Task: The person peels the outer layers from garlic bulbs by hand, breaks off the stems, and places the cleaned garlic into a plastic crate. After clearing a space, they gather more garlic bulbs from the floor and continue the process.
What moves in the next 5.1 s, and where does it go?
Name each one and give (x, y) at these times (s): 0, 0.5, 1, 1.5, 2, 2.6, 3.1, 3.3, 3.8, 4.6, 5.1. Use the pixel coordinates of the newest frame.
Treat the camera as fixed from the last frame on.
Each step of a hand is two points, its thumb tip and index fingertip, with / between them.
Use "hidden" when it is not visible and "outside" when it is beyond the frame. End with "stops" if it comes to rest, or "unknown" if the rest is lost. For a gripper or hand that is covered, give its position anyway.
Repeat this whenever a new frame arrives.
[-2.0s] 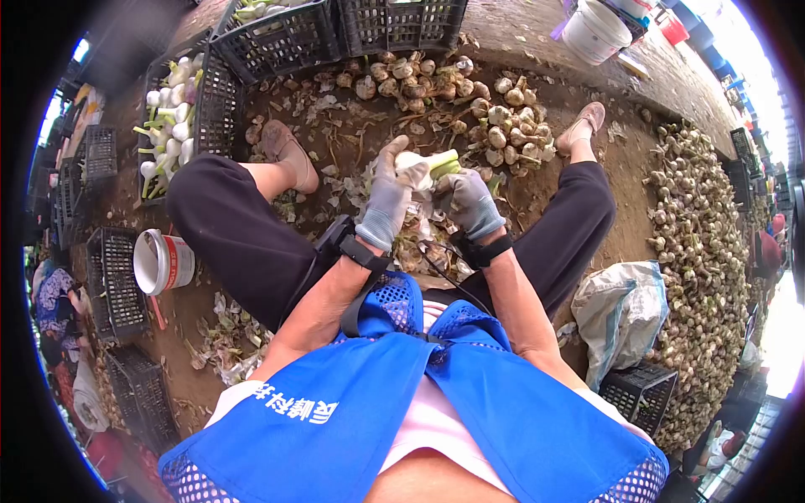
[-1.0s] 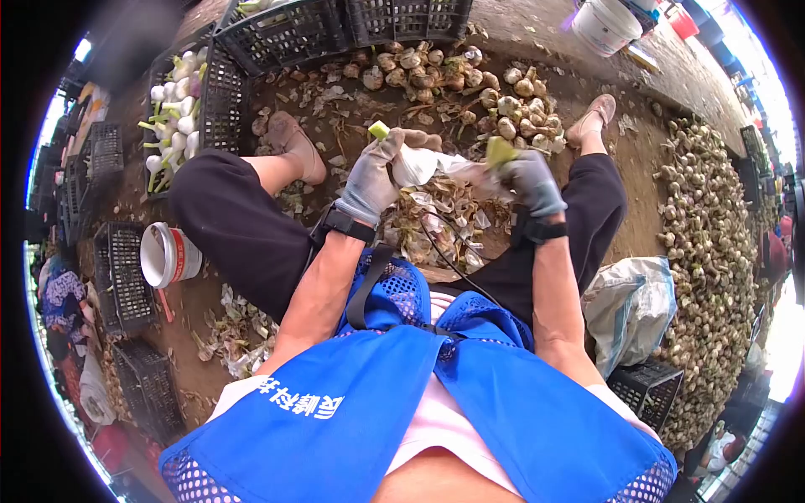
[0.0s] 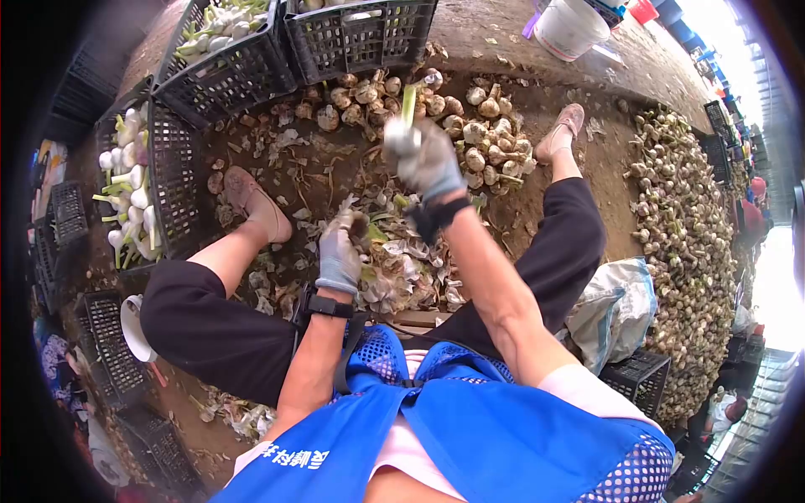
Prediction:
garlic bulb: hidden (475, 130) (369, 218) (399, 241) (406, 236) (403, 233) (387, 232) (402, 226) (404, 235) (389, 236) (395, 237)
left hand: (344, 214)/(355, 215) (360, 218)/(374, 220) (344, 211)/(359, 199) (395, 229)/(396, 209) (410, 227)/(408, 211) (370, 207)/(410, 221) (366, 207)/(397, 219) (379, 208)/(398, 211) (396, 220)/(395, 215) (365, 206)/(382, 207) (361, 205)/(392, 199)
right hand: (416, 120)/(402, 118) (468, 130)/(474, 125) (390, 232)/(386, 204) (423, 222)/(413, 222) (442, 235)/(428, 236) (433, 244)/(418, 229) (427, 245)/(413, 235) (435, 228)/(423, 216) (426, 242)/(422, 237) (438, 230)/(428, 220) (421, 244)/(410, 221)

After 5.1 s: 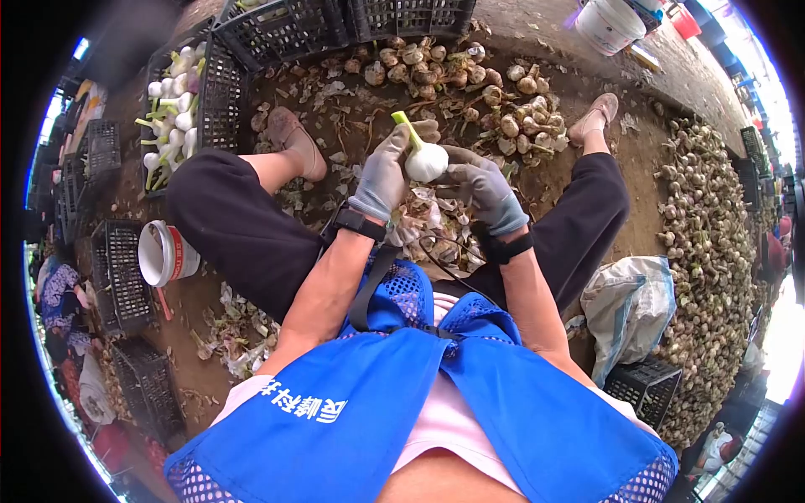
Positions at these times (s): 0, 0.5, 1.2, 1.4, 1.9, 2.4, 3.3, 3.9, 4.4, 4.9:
garlic bulb: (426, 161) (420, 158) (416, 166) (410, 158) (423, 155) (414, 156) (433, 141) hidden hidden hidden
garlic bulb: hidden hidden hidden hidden hidden hidden hidden (527, 76) (519, 74) (414, 134)
left hand: (399, 126)/(427, 127) (389, 124)/(416, 132) (399, 134)/(415, 137) (386, 127)/(407, 134) (438, 144)/(430, 142) (378, 126)/(408, 133) (408, 160)/(417, 164) (404, 167)/(418, 175) (407, 159)/(423, 165) (398, 128)/(411, 118)
right hand: (450, 173)/(442, 154) (464, 156)/(452, 146) (441, 154)/(430, 154) (449, 161)/(437, 150) (442, 165)/(441, 150) (434, 185)/(432, 179) (435, 132)/(430, 128) (520, 72)/(528, 76) (512, 70)/(519, 66) (452, 123)/(441, 122)

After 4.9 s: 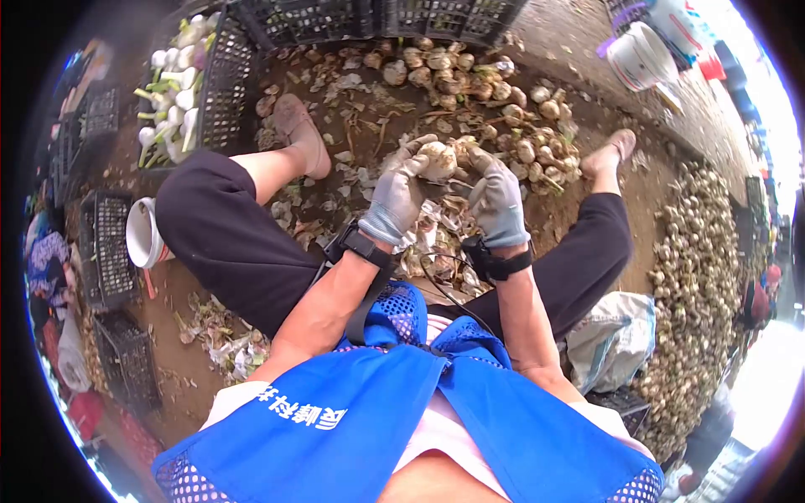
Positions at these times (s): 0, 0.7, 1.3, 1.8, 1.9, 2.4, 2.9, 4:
garlic bulb: (436, 161) (455, 195) (451, 187) (457, 189) (453, 190) (438, 191) (460, 187) (461, 189)
left hand: (421, 153)/(436, 141) (468, 192)/(464, 162) (457, 180)/(455, 158) (456, 178)/(459, 160) (446, 171)/(454, 159) (420, 162)/(450, 174) (460, 173)/(470, 177) (450, 167)/(462, 181)
right hand: (479, 156)/(466, 151) (483, 190)/(476, 189) (483, 185)/(475, 181) (491, 193)/(482, 183) (488, 183)/(479, 179) (463, 195)/(458, 188) (493, 190)/(481, 180) (483, 200)/(479, 190)

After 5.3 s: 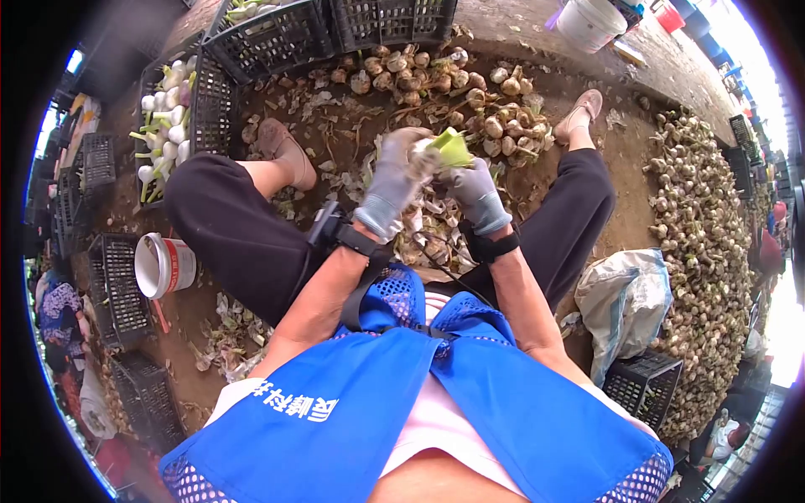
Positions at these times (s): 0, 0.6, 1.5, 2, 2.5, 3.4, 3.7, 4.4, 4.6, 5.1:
garlic bulb: (425, 157) (398, 149) (407, 163) (393, 156) (405, 151) (400, 170) (417, 47) hidden hidden hidden
garlic bulb: hidden hidden hidden hidden hidden hidden hidden (538, 122) (482, 110) (420, 142)
left hand: (426, 147)/(420, 137) (377, 129)/(389, 128) (420, 150)/(414, 148) (357, 124)/(386, 123) (385, 134)/(400, 135) (384, 143)/(402, 149) (363, 156)/(373, 161) (392, 160)/(405, 165) (411, 142)/(415, 140) (421, 148)/(420, 121)
right hand: (435, 174)/(432, 166) (481, 164)/(478, 154) (425, 165)/(427, 146) (424, 190)/(416, 181) (441, 167)/(433, 161) (401, 173)/(398, 157) (439, 55)/(423, 50) (534, 112)/(543, 115) (497, 97)/(492, 101) (450, 133)/(439, 132)

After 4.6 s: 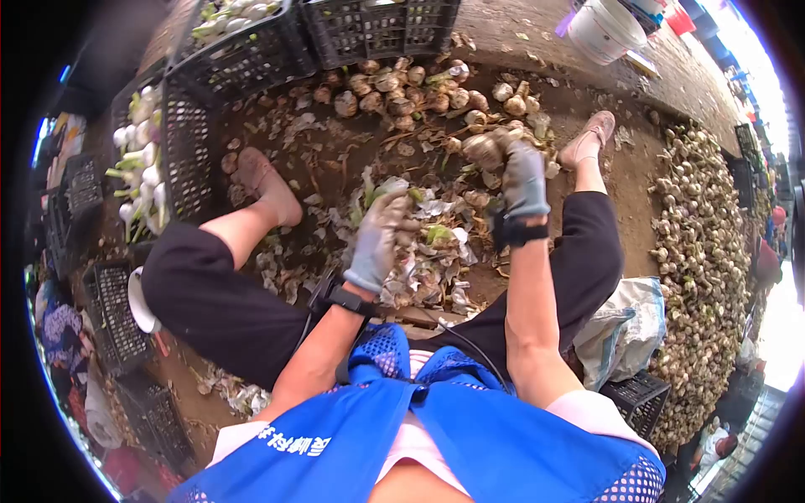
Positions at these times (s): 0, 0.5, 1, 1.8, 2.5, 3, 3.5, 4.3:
garlic bulb: (483, 151) (409, 218) (414, 225) (408, 227) (402, 229) (389, 243) (387, 217) (388, 223)
left hand: (400, 203)/(405, 194) (410, 228)/(408, 191) (417, 230)/(416, 198) (423, 231)/(403, 197) (402, 216)/(406, 212) (381, 219)/(393, 216) (363, 205)/(367, 213) (375, 206)/(377, 214)
right hand: (501, 136)/(495, 139) (444, 208)/(432, 204) (449, 228)/(440, 215) (426, 249)/(422, 241) (454, 222)/(442, 215) (423, 240)/(419, 216) (451, 229)/(444, 225) (439, 228)/(431, 214)

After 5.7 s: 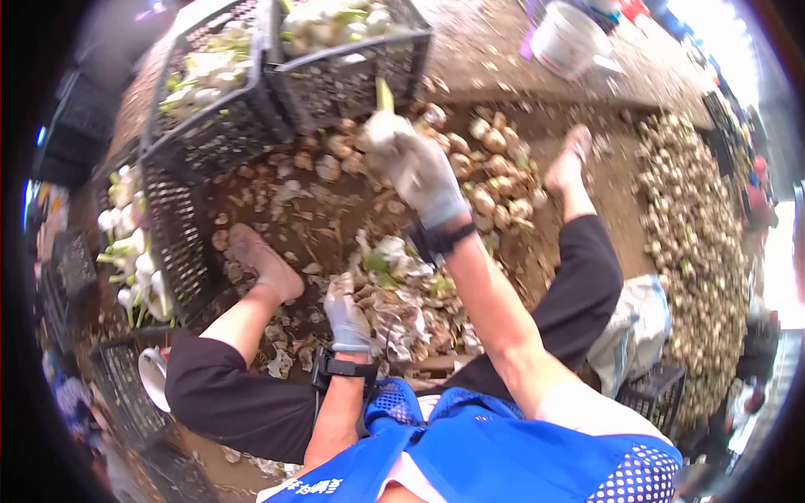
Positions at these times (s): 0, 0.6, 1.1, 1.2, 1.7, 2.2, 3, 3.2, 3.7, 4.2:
garlic bulb: hidden (543, 168) (396, 280) (400, 284) (417, 292) (414, 298) (413, 304) (421, 288) (406, 303) (393, 299)
left hand: (350, 275)/(356, 271) (389, 275)/(397, 275) (395, 284)/(396, 259) (407, 288)/(396, 262) (411, 295)/(408, 273) (424, 295)/(417, 287) (384, 289)/(418, 296) (410, 272)/(411, 267) (383, 284)/(404, 271) (368, 279)/(388, 274)
right hand: (398, 148)/(387, 137) (541, 161)/(544, 158) (432, 259)/(419, 251) (428, 268)/(419, 265) (449, 285)/(437, 280) (433, 291)/(429, 282) (445, 302)/(435, 297) (445, 292)/(437, 285) (444, 273)/(441, 254) (429, 303)/(422, 290)

